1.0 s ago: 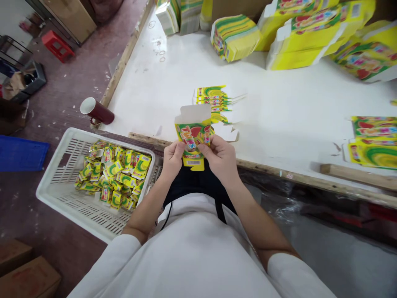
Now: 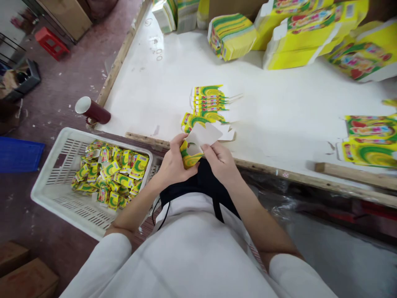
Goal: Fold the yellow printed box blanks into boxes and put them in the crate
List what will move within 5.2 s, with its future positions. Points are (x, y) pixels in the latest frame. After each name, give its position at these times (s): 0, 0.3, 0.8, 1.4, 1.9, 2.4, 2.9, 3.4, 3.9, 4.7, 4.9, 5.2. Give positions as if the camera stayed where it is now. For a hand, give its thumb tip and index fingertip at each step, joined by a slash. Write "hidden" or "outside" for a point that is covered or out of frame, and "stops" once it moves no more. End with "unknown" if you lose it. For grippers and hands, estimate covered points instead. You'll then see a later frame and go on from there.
yellow printed box: (194, 149) (198, 155) (197, 158) (190, 153) (187, 152) (187, 154) (185, 153) (187, 155) (188, 156) (177, 151) (181, 152) (148, 154)
left hand: (196, 164)/(187, 136) (195, 169)/(198, 147) (198, 169)/(193, 142) (191, 165)/(189, 147) (188, 162)/(187, 144) (188, 164)/(185, 144) (189, 163)/(184, 143) (190, 164)/(187, 142) (191, 166)/(189, 142) (186, 160)/(176, 140) (190, 161)/(182, 140) (153, 162)/(143, 148)
right hand: (201, 143)/(190, 142) (196, 146)/(188, 136) (202, 149)/(193, 134) (197, 164)/(188, 156) (194, 159)/(189, 151) (190, 162)/(187, 141) (192, 158)/(190, 136) (190, 161)/(185, 142) (190, 162)/(188, 139) (201, 143)/(202, 121) (186, 160)/(184, 134) (187, 151)/(185, 131)

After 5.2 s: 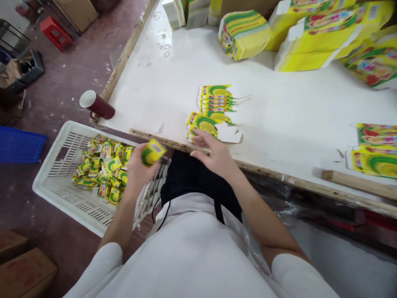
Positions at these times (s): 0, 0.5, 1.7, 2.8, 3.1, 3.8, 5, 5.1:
yellow printed box: (153, 152) (102, 170) stops
yellow printed box: (212, 127) (208, 125) (195, 156) (204, 166) (204, 165) (193, 160) hidden hidden
left hand: (156, 160)/(147, 145) (186, 151)/(178, 137) (174, 151)/(183, 142) (205, 175)/(209, 150) (202, 179)/(205, 153) (193, 170)/(195, 146) (182, 158)/(180, 147) (190, 160)/(189, 150)
right hand: (192, 151)/(191, 130) (210, 137)/(213, 127) (211, 156)/(204, 154) (202, 160)/(194, 140) (203, 174)/(200, 140) (195, 165)/(188, 161) (214, 142)/(212, 130) (216, 142)/(212, 132)

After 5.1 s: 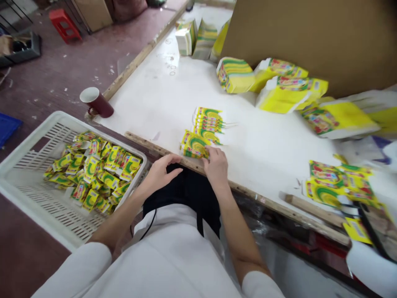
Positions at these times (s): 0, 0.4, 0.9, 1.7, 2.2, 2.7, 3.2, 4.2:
yellow printed box: (198, 146) (176, 154) (179, 155) (193, 167) (187, 172) (187, 168) (119, 151) hidden
yellow printed box: hidden hidden hidden hidden hidden hidden (198, 147) (181, 164)
left hand: (181, 170)/(181, 161) (178, 150)/(182, 144) (172, 152)/(180, 144) (190, 180)/(195, 155) (192, 179)/(193, 156) (186, 176)/(187, 159) (135, 161)/(119, 144) (175, 158)/(176, 152)
right hand: (205, 158)/(203, 148) (187, 168)/(191, 151) (182, 169)/(186, 155) (200, 167)/(210, 144) (189, 173)/(184, 157) (193, 175)/(187, 167) (200, 155)/(203, 145) (194, 167)/(189, 162)

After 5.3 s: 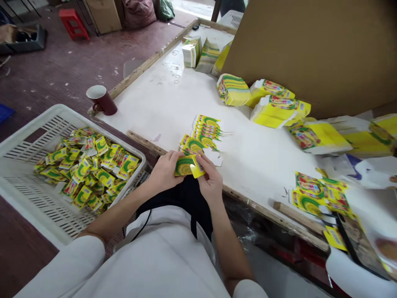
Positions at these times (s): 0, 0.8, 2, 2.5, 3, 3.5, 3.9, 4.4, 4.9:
yellow printed box: (190, 166) (121, 149) hidden hidden hidden hidden hidden hidden hidden
yellow printed box: hidden (197, 149) (183, 165) (191, 175) (186, 167) (179, 166) (103, 151) hidden hidden
yellow printed box: hidden hidden hidden hidden hidden hidden (198, 148) (170, 155) (174, 157)
left hand: (183, 174)/(184, 157) (133, 159)/(119, 142) (179, 177)/(178, 141) (187, 183)/(193, 170) (182, 176)/(182, 160) (176, 173)/(176, 156) (153, 162)/(144, 145) (172, 147)/(178, 148) (174, 160)/(177, 151)
right hand: (192, 171)/(191, 157) (200, 158)/(203, 148) (198, 170)/(189, 169) (193, 169)/(186, 155) (187, 174)/(189, 155) (181, 173)/(184, 154) (201, 158)/(205, 146) (171, 183)/(184, 160) (178, 173)/(178, 164)

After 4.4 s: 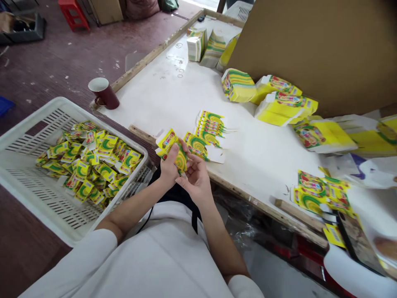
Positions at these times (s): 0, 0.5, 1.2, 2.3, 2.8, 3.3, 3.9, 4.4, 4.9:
yellow printed box: (173, 151) (177, 153) (189, 155) (194, 175) (189, 171) (188, 166) (139, 155) hidden hidden
left hand: (176, 143)/(181, 144) (178, 156)/(180, 148) (181, 153)/(182, 159) (187, 183)/(199, 162) (185, 178)/(188, 157) (183, 174)/(187, 159) (141, 166)/(135, 148) (125, 166)/(122, 151) (93, 169)/(86, 167)
right hand: (174, 178)/(187, 156) (181, 169)/(180, 161) (187, 166)/(186, 163) (192, 167)/(185, 153) (195, 169)/(188, 155) (189, 176)/(184, 167) (197, 155)/(204, 143) (201, 157)/(203, 150) (200, 157)/(205, 148)

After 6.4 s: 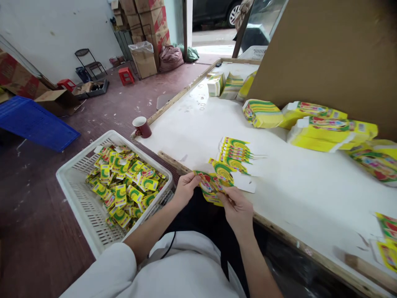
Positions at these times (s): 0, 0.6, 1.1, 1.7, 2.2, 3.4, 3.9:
yellow printed box: (211, 187) (214, 191) (206, 195) (207, 186) hidden hidden hidden
yellow printed box: hidden hidden (228, 174) (228, 174) (225, 171) (201, 180) (207, 180)
left hand: (198, 173)/(205, 177) (211, 207)/(214, 179) (208, 206)/(210, 185) (206, 197)/(208, 180) (175, 179)/(169, 165) (205, 185)/(203, 170) (206, 184)/(209, 186)
right hand: (221, 192)/(216, 189) (216, 192)/(214, 176) (207, 200)/(201, 184) (207, 195)/(202, 186) (229, 181)/(232, 170) (210, 191)/(210, 187) (208, 192)/(217, 191)

